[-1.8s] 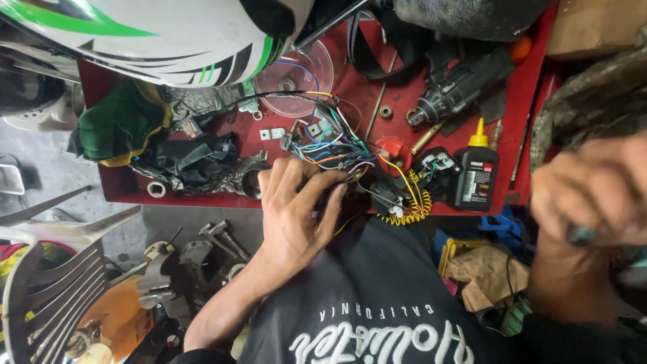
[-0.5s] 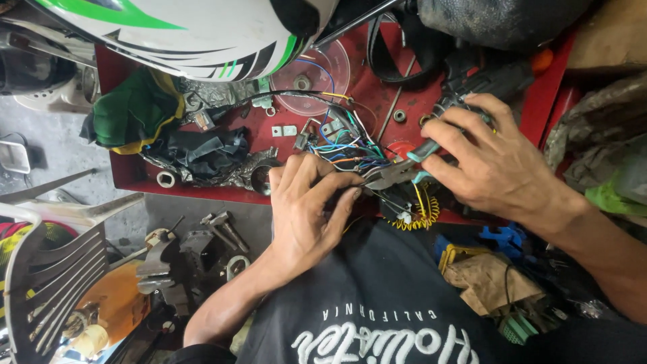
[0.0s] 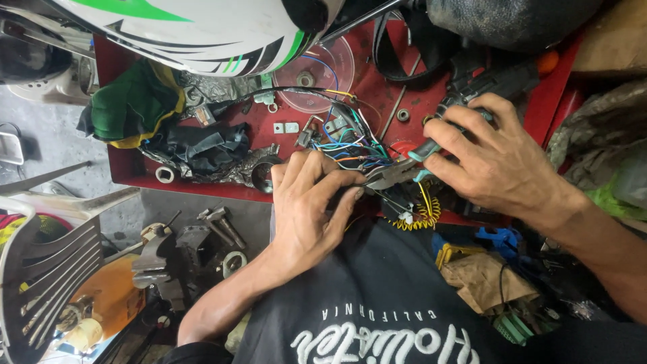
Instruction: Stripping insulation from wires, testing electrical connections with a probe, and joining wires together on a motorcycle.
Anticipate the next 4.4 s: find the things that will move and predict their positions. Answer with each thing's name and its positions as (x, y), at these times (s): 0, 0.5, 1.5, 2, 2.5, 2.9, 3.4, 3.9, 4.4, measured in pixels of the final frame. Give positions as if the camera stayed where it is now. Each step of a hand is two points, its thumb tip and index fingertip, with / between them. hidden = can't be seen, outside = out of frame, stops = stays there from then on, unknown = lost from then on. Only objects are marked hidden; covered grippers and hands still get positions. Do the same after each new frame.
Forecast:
teal-handled cutting pliers: (419, 163) (418, 163) (419, 163) (420, 164) (433, 171) (424, 166) stops
right hand: (437, 139)/(439, 155) (438, 135)/(440, 155) (437, 146)/(440, 157) (438, 144)/(446, 159) (440, 168)/(444, 173) (439, 147)/(443, 161) (440, 144)/(446, 161) (442, 149)/(448, 162) (445, 151)/(453, 165)

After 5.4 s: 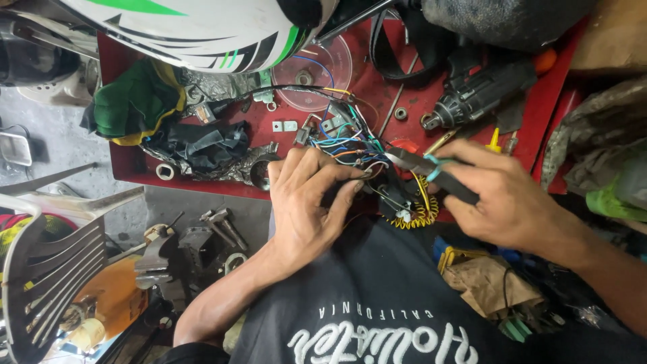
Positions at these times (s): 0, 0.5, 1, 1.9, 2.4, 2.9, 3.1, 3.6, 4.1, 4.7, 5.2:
teal-handled cutting pliers: (435, 172) (456, 137) (464, 136) stops
finned controller box with multicolored wires: (336, 157) (337, 157) (345, 155) (333, 160) (319, 159) (318, 159) (320, 160) (328, 159) stops
left hand: (359, 178)/(360, 176) (358, 177)/(362, 171) (366, 181)/(370, 176) (360, 182)/(361, 180) (347, 182)/(352, 184) (341, 184)/(352, 184) (346, 180)/(351, 178) (353, 178)/(356, 178) (360, 181)/(361, 177) (360, 181)/(362, 176) (367, 185)/(365, 181)
right hand: (452, 187)/(438, 182) (459, 171)/(472, 139) (383, 177)/(380, 170) (381, 176)/(380, 181) (366, 187)/(382, 188) (366, 180)/(375, 182) (378, 177)/(376, 181) (375, 177)/(372, 173) (377, 178)/(375, 176) (381, 171)/(376, 169) (375, 175)/(382, 178)

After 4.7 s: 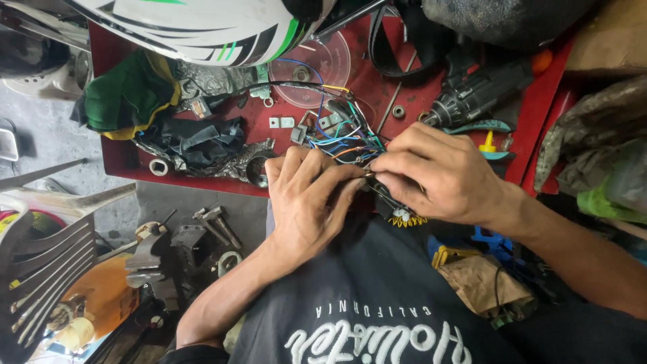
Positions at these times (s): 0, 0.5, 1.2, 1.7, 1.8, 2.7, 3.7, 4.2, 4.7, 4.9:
yellow coiled wire: (411, 219) (411, 219) (411, 219) (411, 219) (411, 219) (411, 219) (406, 200) (399, 217) (398, 222) (397, 223)
right hand: (380, 169)/(374, 167) (373, 173)/(380, 177) (373, 175)/(373, 176) (375, 174)/(374, 176) (376, 173)/(374, 174) (451, 175)/(445, 169) (377, 174)/(381, 178) (372, 175)/(371, 173) (375, 177)/(369, 176) (375, 183)/(371, 181)

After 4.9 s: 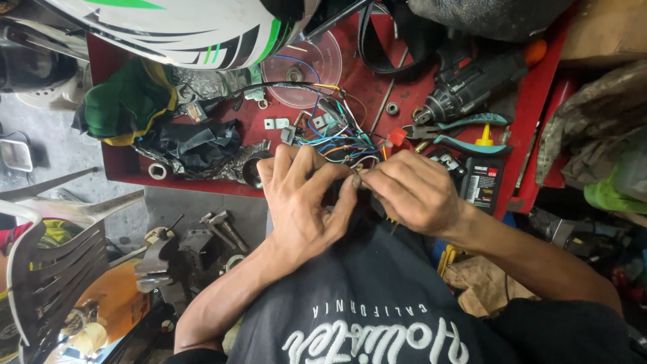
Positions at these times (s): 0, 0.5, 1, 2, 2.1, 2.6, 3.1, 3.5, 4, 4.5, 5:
finned controller box with multicolored wires: (326, 156) (326, 156) (325, 154) (321, 156) (321, 156) (318, 154) (316, 154) (315, 154) (312, 154) (314, 154) (317, 157)
left hand: (357, 177)/(351, 180) (358, 181)/(353, 176) (352, 181)/(354, 174) (344, 177)/(348, 185) (347, 179)/(350, 186) (345, 183)/(352, 181) (351, 182)/(350, 180) (351, 182)/(351, 181) (354, 186)/(350, 182) (351, 185)/(344, 179) (346, 197)/(356, 181)

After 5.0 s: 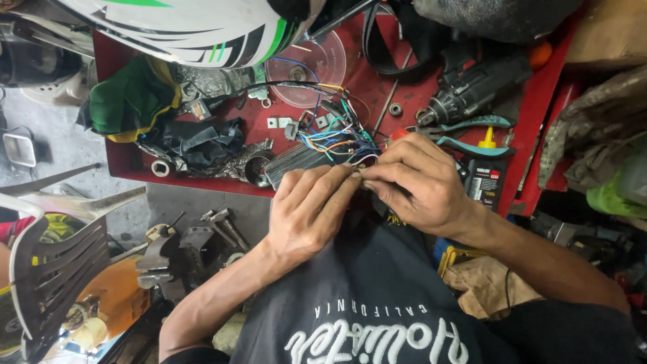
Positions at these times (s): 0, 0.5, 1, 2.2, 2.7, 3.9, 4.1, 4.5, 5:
yellow coiled wire: (396, 219) (396, 220) (396, 220) hidden hidden (412, 180) (416, 191) (424, 215) (424, 215)
left hand: (349, 197)/(359, 181) (353, 186)/(355, 177) (352, 193)/(360, 190) (351, 179)/(354, 179) (354, 186)/(364, 176) (343, 194)/(355, 187) (345, 194)/(353, 187) (335, 162)/(338, 160) (341, 166)/(341, 164)
right hand: (366, 175)/(365, 174) (365, 181)/(367, 184) (370, 183)/(367, 177) (370, 186)/(370, 180) (366, 179)/(369, 180) (372, 185)/(366, 182) (369, 184)/(368, 181) (410, 140)/(406, 128) (360, 145)/(360, 145)

